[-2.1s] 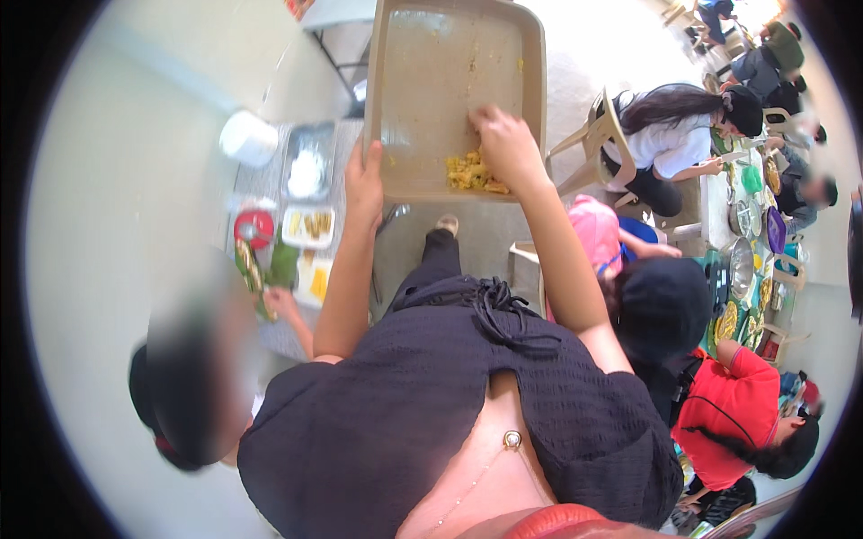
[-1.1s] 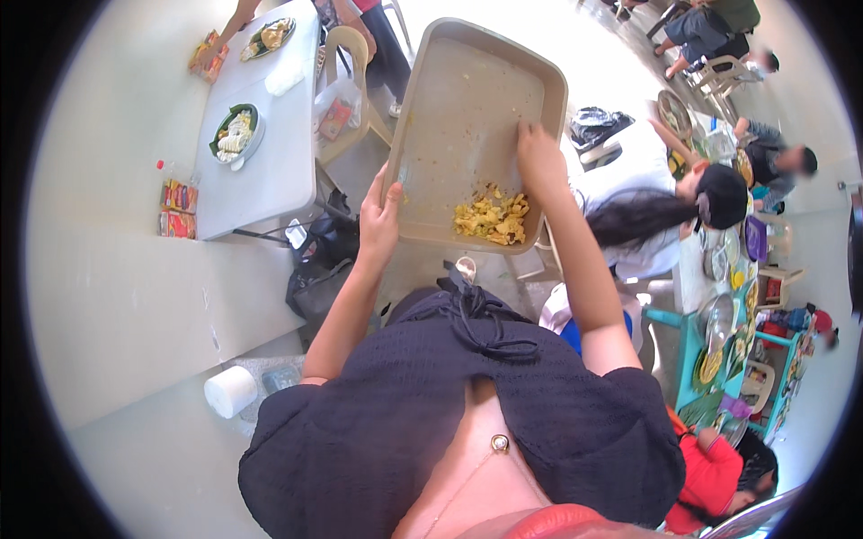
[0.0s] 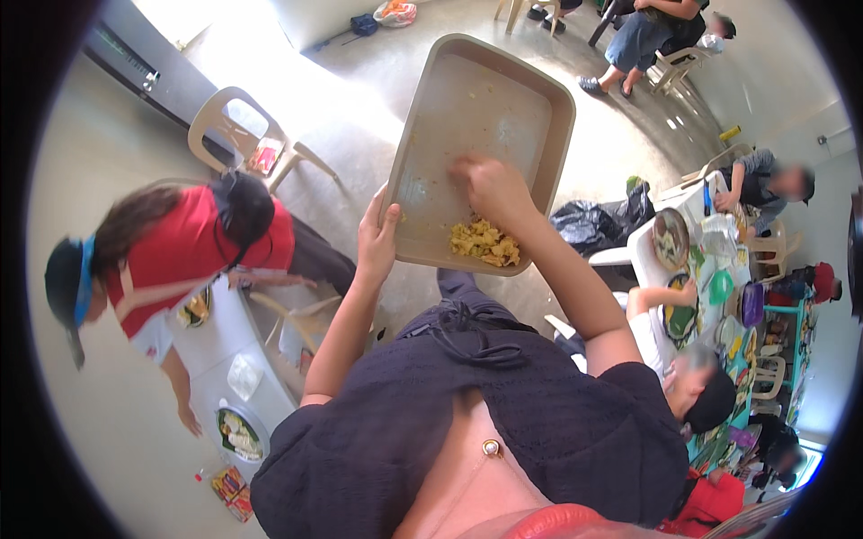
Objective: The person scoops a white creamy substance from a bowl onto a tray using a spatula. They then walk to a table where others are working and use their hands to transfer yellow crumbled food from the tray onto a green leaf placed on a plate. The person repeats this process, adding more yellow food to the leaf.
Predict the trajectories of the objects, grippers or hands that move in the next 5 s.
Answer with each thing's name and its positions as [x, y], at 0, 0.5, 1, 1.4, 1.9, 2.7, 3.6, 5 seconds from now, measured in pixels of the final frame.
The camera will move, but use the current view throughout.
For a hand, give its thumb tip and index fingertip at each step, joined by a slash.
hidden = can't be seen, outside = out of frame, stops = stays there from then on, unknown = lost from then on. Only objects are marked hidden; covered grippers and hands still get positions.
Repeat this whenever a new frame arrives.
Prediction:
beige plastic tray: [479, 154] [513, 48] [565, 45] [583, 37] [592, 17] [620, 2] [656, 13] [685, 71]
left hand: [398, 202]/[393, 182] [443, 66]/[437, 59] [509, 20]/[513, 22] [530, 12]/[535, 17] [546, 1]/[546, 3] outside outside [666, 47]/[667, 51]
right hand: [485, 171]/[463, 152] [523, 72]/[509, 63] [590, 41]/[587, 38] [606, 56]/[604, 53] [584, 19]/[580, 9] [621, 5]/outside [637, 18]/[633, 16] [676, 79]/[679, 82]

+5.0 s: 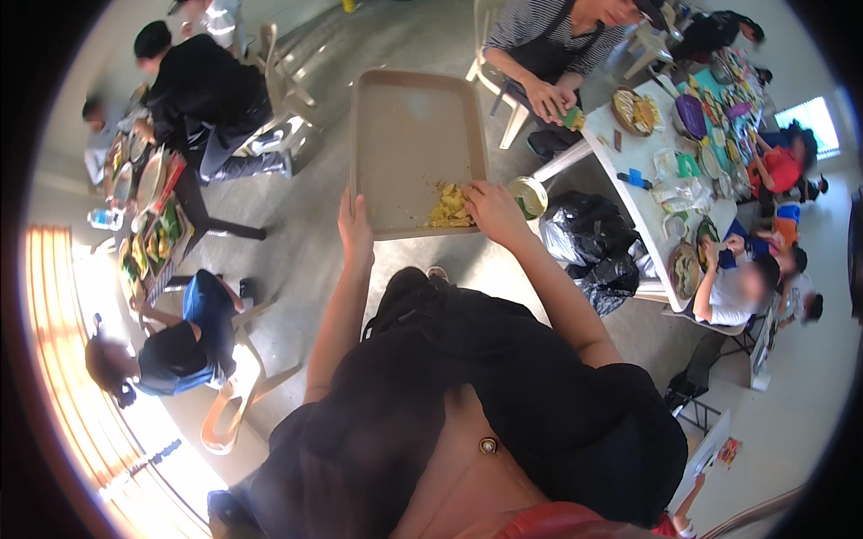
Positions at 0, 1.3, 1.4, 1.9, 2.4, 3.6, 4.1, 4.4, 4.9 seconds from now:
beige plastic tray: [419, 154] [466, 89] [463, 90] [445, 92] [458, 99] [436, 75] [439, 74] [451, 89] [481, 104]
left hand: [362, 195]/[356, 182] [411, 108]/[405, 103] [409, 109]/[403, 104] [393, 114]/[385, 109] [401, 117]/[392, 114] [404, 110]/[392, 98] [402, 110]/[391, 98] [397, 124]/[387, 113] [424, 133]/[411, 116]
right hand: [474, 201]/[470, 190] [546, 210]/[545, 206] [546, 209]/[545, 204] [558, 213]/[558, 210] [540, 204]/[542, 200] [480, 157]/[488, 132] [491, 150]/[497, 123] [521, 142]/[533, 137] [537, 160]/[525, 168]

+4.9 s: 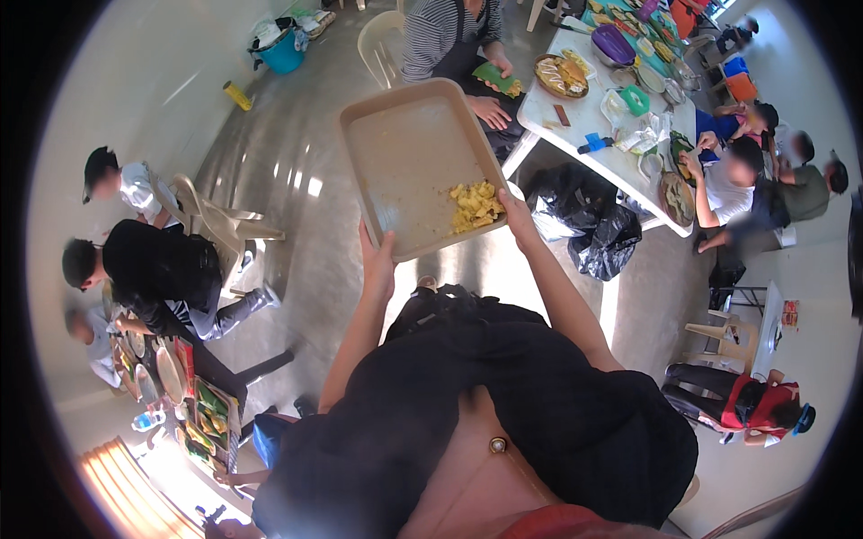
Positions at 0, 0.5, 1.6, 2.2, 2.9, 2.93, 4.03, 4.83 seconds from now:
beige plastic tray: [423, 167] [427, 176] [385, 177] [373, 181] [501, 171] [506, 174] [565, 218] [546, 211]
left hand: [389, 231]/[367, 216] [371, 207]/[381, 203] [349, 208]/[348, 201] [337, 216]/[337, 207] [453, 186]/[450, 170] [457, 186]/[454, 169] [522, 225]/[517, 216] [502, 224]/[496, 214]
right hand: [502, 190]/[493, 198] [508, 195]/[498, 201] [559, 228]/[557, 216] [510, 220]/[509, 219] [538, 238]/[541, 211] [538, 240]/[541, 213] [576, 279]/[571, 273] [588, 278]/[579, 277]

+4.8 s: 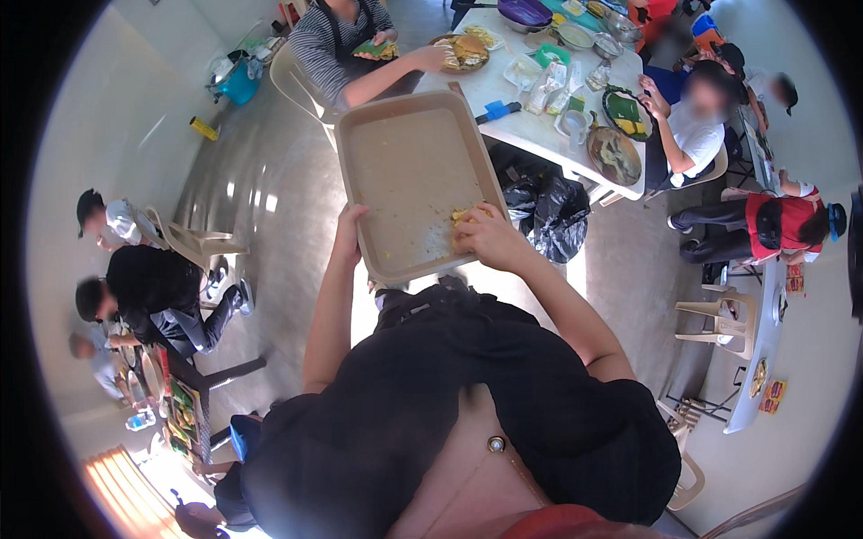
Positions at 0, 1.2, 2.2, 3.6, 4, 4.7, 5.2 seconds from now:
beige plastic tray: [419, 186] [421, 121] [386, 112] [386, 112] [391, 112] [397, 108] [402, 107]
piece of yellow crumbled food: hidden hidden hidden hidden hidden [460, 97] [469, 77]
left hand: [364, 205]/[370, 198] [367, 133]/[375, 133] [355, 136]/[347, 136] [375, 144]/[362, 144] [375, 145]/[363, 144] [382, 135]/[370, 137] [391, 134]/[376, 134]
right hand: [469, 249]/[460, 250] [509, 147]/[510, 142] [502, 105]/[500, 108] [462, 99]/[457, 92] [465, 103]/[456, 96] [463, 100]/[462, 96] [470, 78]/[476, 80]

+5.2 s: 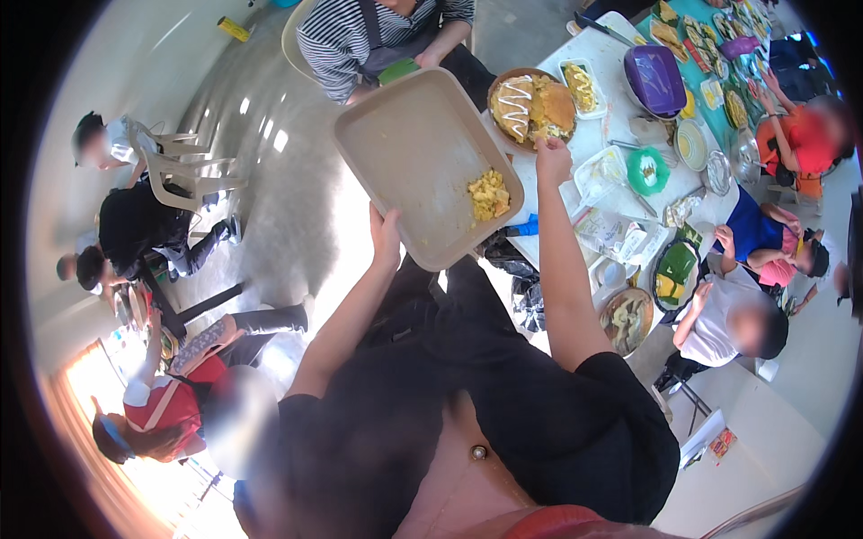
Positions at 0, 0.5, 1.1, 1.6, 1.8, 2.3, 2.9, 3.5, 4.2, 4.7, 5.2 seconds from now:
beige plastic tray: [429, 167] [416, 178] [412, 179] [411, 181] [413, 180] [423, 173] [428, 171] [427, 172] [426, 174] [423, 172] [426, 163]
piece of yellow crumbled food: hidden hidden hidden hidden hidden hidden hidden hidden [494, 218] [496, 210] [530, 165]
left hand: [398, 212]/[384, 191] [384, 230]/[369, 210] [380, 233]/[365, 212] [381, 233]/[367, 211] [383, 233]/[369, 210] [392, 222]/[380, 197] [390, 214]/[380, 188] unknown
right hand: [539, 140]/[546, 143] [532, 132]/[542, 132] [537, 144]/[541, 133] [538, 143]/[536, 132] [539, 140]/[537, 130] [516, 190]/[512, 183] [501, 234]/[514, 220] [501, 237]/[513, 225] [489, 230]/[501, 212] [497, 222]/[503, 210] [529, 175]/[535, 164]

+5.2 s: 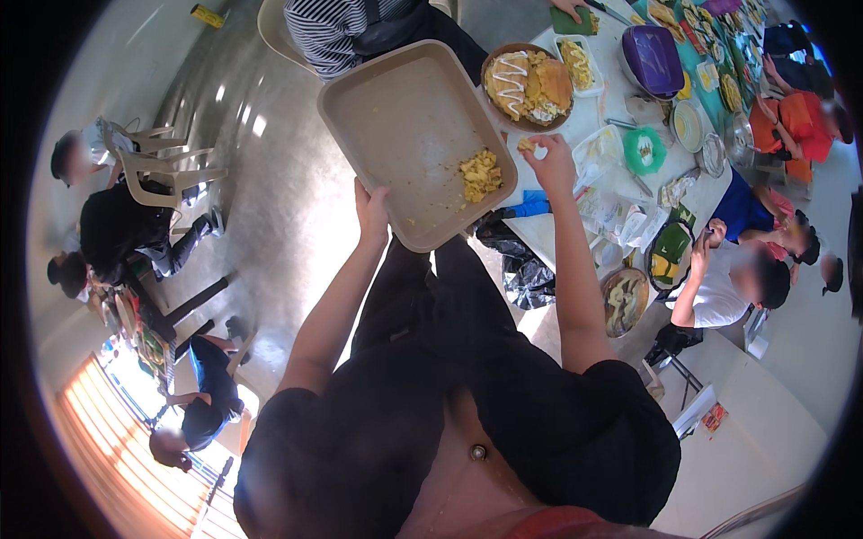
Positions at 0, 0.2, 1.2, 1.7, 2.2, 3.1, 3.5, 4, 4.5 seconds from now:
piece of yellow crumbled food: [526, 144] [531, 125] [540, 112] hidden hidden hidden hidden hidden hidden
left hand: [384, 188]/[373, 169] [381, 190]/[370, 170] [371, 199]/[357, 177] [378, 194]/[362, 167] [375, 191]/[363, 162] [385, 188]/[376, 167] [397, 186]/[388, 169] [402, 188]/[391, 172] [406, 192]/[393, 176]
right hand: [526, 154]/[531, 144] [532, 135]/[536, 125] [532, 126]/[533, 119] [483, 185]/[490, 165] [479, 189]/[489, 175] [486, 185]/[493, 175] [492, 180]/[498, 172] [511, 160]/[512, 155] [505, 176]/[506, 167]

